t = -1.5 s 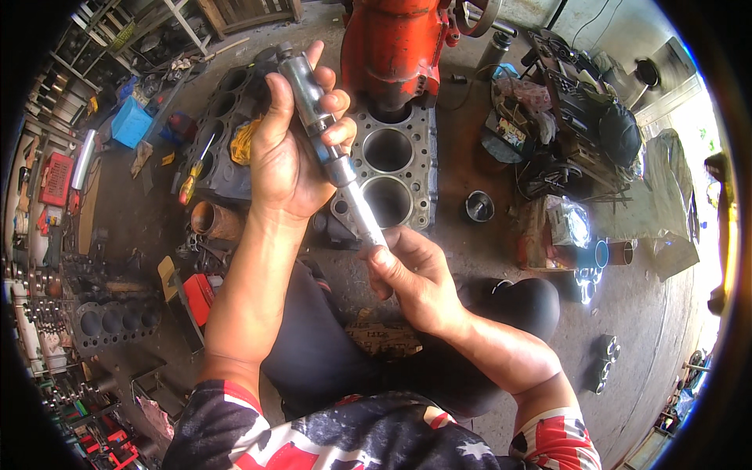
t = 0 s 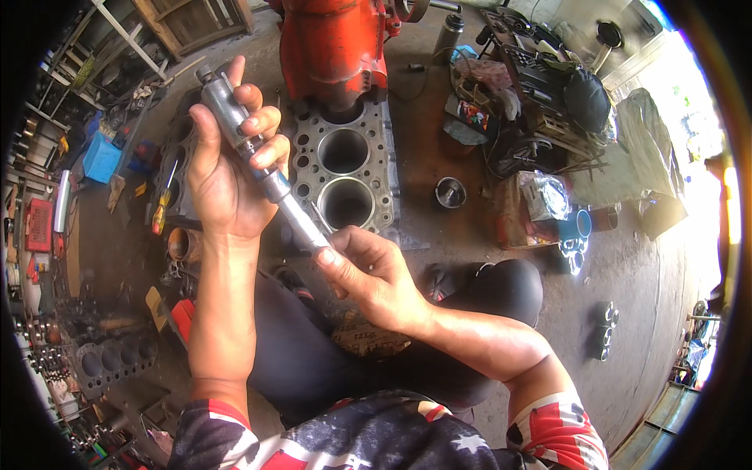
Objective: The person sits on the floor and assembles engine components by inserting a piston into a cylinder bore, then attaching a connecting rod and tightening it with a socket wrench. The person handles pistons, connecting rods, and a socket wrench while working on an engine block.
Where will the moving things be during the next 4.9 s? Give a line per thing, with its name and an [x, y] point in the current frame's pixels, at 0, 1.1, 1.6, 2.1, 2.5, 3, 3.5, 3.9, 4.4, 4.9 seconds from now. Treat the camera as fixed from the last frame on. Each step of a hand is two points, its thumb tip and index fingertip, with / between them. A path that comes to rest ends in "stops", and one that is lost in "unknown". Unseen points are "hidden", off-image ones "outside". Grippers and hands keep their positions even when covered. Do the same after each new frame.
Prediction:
silver cylindrical metal tool: [261, 164] [240, 177] [230, 173] [235, 171] [233, 171] [236, 170] [231, 174] [237, 174] stops
thin metal hex key: [323, 221] [366, 205] [372, 218] [369, 221] [366, 219] [377, 158] [370, 157] [366, 158] [358, 160] [350, 234]
left hand: [182, 112]/[246, 58] [158, 120]/[219, 60] [145, 121]/[206, 54] [151, 117]/[213, 53] [149, 116]/[210, 54] [156, 115]/[213, 56] [147, 120]/[205, 59] [153, 119]/[209, 60] [155, 121]/[210, 63] [160, 112]/[218, 59]
right hand: [320, 255]/[319, 266] [362, 220]/[366, 199] [379, 238]/[385, 224] [374, 240]/[381, 225] [372, 236]/[379, 224] [374, 171]/[383, 159] [372, 175]/[379, 162] [369, 176]/[377, 167] [364, 177]/[370, 168] [319, 229]/[313, 230]

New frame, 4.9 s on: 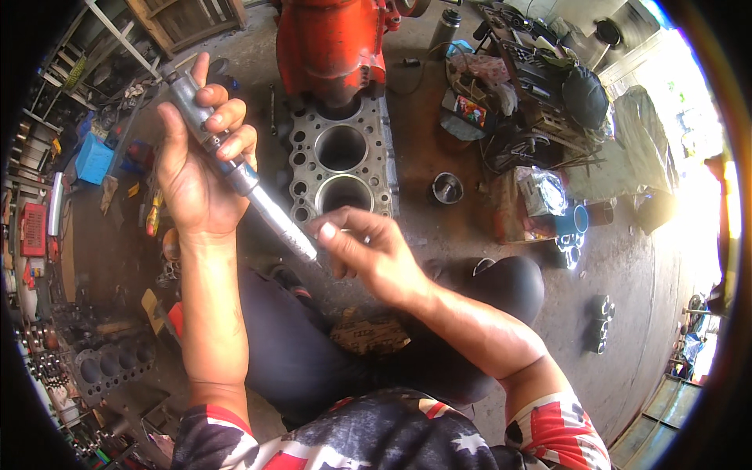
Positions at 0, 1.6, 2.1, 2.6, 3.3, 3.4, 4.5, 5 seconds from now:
silver cylindrical metal tool: [237, 172] [271, 166] [273, 166] [273, 167] [297, 159] [305, 158] [312, 143] [335, 143]
thin metal hex key: [353, 235] [297, 242] [298, 242] [297, 243] [328, 170] [333, 171] hidden hidden
left hand: [153, 111]/[214, 54] [191, 93]/[257, 47] [191, 93]/[258, 49] [190, 94]/[259, 49] [273, 113]/[303, 62] [282, 116]/[317, 60] [350, 137]/[324, 163] [354, 152]/[342, 155]
right hand: [320, 231]/[314, 231] [350, 232]/[323, 270] [351, 232]/[326, 272] [351, 234]/[325, 272] [312, 224]/[331, 212] [312, 219]/[332, 210] [538, 55]/[532, 63] [545, 84]/[552, 91]

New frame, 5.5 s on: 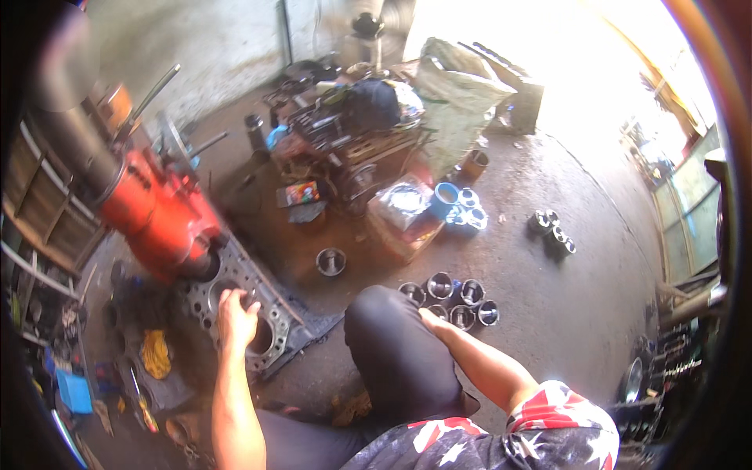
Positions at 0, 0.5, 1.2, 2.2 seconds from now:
left hand: [256, 307]/[245, 296] [259, 305]/[250, 292] [258, 300]/[247, 289] [254, 450]/[203, 441]
right hand: [404, 308]/[398, 314] [410, 336]/[403, 339] [421, 315]/[419, 320] [445, 213]/[448, 213]

